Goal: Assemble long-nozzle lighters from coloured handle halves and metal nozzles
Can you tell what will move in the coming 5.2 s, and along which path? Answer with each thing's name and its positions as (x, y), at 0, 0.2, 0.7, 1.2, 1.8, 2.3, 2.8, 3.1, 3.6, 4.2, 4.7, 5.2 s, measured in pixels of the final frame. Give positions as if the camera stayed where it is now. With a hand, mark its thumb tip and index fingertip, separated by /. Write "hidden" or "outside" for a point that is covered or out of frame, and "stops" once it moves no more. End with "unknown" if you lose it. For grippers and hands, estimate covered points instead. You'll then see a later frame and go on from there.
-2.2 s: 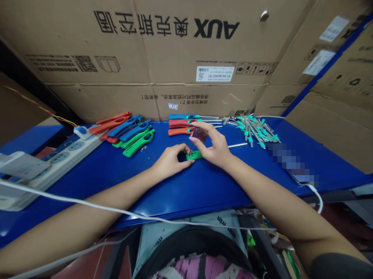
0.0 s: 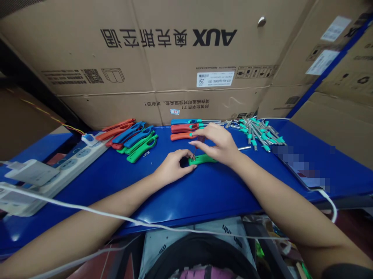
green long-nozzle lighter: (205, 159) (204, 159) (204, 159) (202, 159) (200, 159) (201, 159) (201, 159) (202, 159) (202, 160) (194, 159) (197, 156) (195, 158)
right hand: (192, 143)/(189, 138) (195, 139)/(182, 134) (196, 138)/(184, 132) (192, 142)/(185, 135) (193, 144)/(185, 138) (195, 141)/(183, 139) (192, 142)/(184, 138) (193, 141)/(183, 139) (191, 143)/(185, 142) (185, 148)/(179, 146) (192, 143)/(180, 141) (189, 145)/(180, 147)

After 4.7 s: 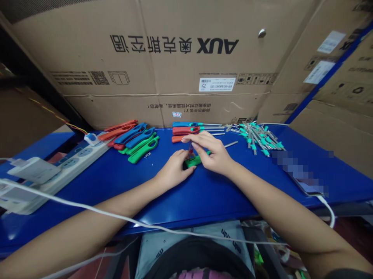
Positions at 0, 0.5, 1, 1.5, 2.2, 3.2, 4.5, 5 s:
green long-nozzle lighter: (198, 159) (195, 161) (199, 159) (205, 151) (199, 134) stops
small red screwdriver: (191, 147) (191, 147) (191, 146) (230, 129) (233, 126) (234, 127) hidden hidden
left hand: (194, 166)/(194, 161) (193, 166)/(194, 161) (189, 166)/(190, 159) (181, 155)/(183, 152) (180, 137)/(181, 133) (181, 137)/(179, 134) (144, 137)/(139, 135) (141, 138)/(137, 137)
right hand: (194, 145)/(182, 143) (191, 147)/(182, 149) (195, 140)/(187, 138) (232, 125)/(226, 123) (236, 126)/(231, 124) (235, 124)/(231, 123) (233, 140)/(232, 140) (223, 139)/(222, 142)

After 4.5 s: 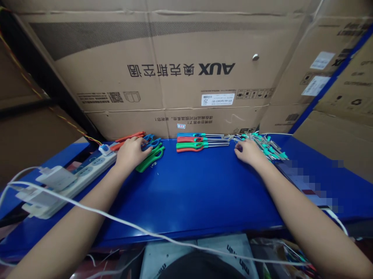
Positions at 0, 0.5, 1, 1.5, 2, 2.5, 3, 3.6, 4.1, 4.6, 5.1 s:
blue handle half: hidden hidden hidden (171, 141) (199, 168) (206, 159) (209, 153) (205, 174) stops
blue handle half: hidden hidden hidden (171, 143) (200, 171) (201, 167) (199, 165) (198, 161) (198, 163) (201, 162) (196, 159)
left hand: (152, 148)/(147, 145) (148, 149)/(145, 147) (141, 147)/(134, 144) (168, 146)/(170, 142) (197, 174)/(198, 166) (193, 172)/(192, 160) (194, 170)/(193, 164) (193, 167)/(193, 162) (195, 174)/(197, 170) (194, 169)/(193, 166) (197, 176)/(200, 170)
right hand: (236, 150)/(235, 150) (226, 149)/(225, 152) (226, 148)/(226, 151) (219, 149)/(215, 141) (212, 172)/(211, 170) (216, 151)/(217, 154) (220, 147)/(224, 153) (212, 167)/(218, 168) (211, 169)/(209, 165) (212, 169)/(211, 167) (246, 146)/(253, 140)

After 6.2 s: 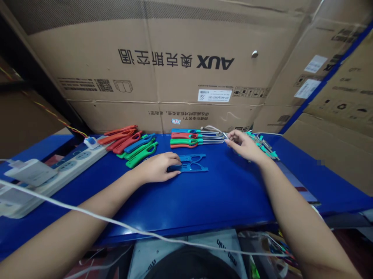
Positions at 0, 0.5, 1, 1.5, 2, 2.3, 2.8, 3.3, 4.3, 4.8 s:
metal nozzle with wires: (227, 139) (209, 154) (209, 168) (209, 163) (209, 162) (210, 162) (209, 163) stops
left hand: (179, 172)/(182, 168) (187, 166)/(186, 150) (187, 161)/(187, 161) (187, 161)/(189, 160) (188, 167)/(194, 163) (188, 164)/(191, 161) (188, 167)/(192, 162) (187, 171)/(195, 167) (189, 166)/(190, 163) (188, 165)/(192, 163)
right hand: (224, 140)/(227, 140) (207, 157)/(209, 157) (210, 168)/(210, 172) (210, 165)/(207, 163) (212, 166)/(200, 162) (212, 166)/(201, 162) (211, 166)/(203, 162) (211, 167)/(205, 164) (212, 167)/(205, 165) (213, 168)/(207, 166)

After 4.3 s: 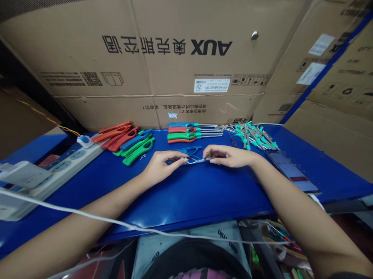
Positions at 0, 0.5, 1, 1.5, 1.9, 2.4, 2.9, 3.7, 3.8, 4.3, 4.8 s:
metal nozzle with wires: (208, 160) (208, 160) (206, 158) (205, 160) (205, 160) (204, 160) (204, 160) (205, 163) (205, 163) (204, 165) (203, 166)
left hand: (187, 161)/(188, 158) (186, 161)/(190, 157) (183, 159)/(187, 157) (183, 160)/(186, 159) (183, 160)/(186, 158) (183, 158)/(185, 158) (181, 163)/(180, 165) (183, 167)/(187, 161) (183, 167)/(187, 160) (188, 170)/(191, 161) (189, 171)/(193, 163)
right hand: (211, 162)/(204, 159) (212, 162)/(205, 160) (207, 160)/(207, 158) (206, 160)/(205, 162) (205, 161)/(205, 164) (206, 161)/(205, 164) (205, 161)/(205, 163) (204, 164)/(209, 162) (203, 165)/(209, 162) (200, 162)/(202, 163) (197, 163)/(199, 166)

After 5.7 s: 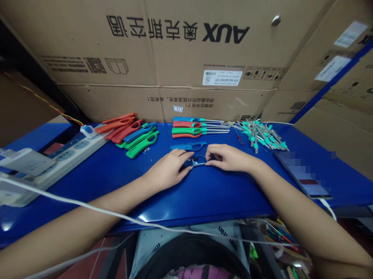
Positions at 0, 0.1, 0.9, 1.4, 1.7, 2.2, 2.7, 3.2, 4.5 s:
left hand: (190, 167)/(195, 155) (191, 167)/(197, 156) (191, 165)/(195, 163) (189, 165)/(194, 163) (189, 166)/(194, 163) (189, 165)/(194, 164) (189, 165)/(194, 164) (189, 165)/(193, 157) (197, 172)/(199, 164)
right hand: (208, 164)/(208, 162) (209, 165)/(208, 163) (207, 164)/(203, 164) (206, 165)/(202, 162) (205, 165)/(202, 161) (205, 165)/(201, 161) (205, 165)/(200, 162) (205, 166)/(201, 162) (200, 166)/(205, 164)

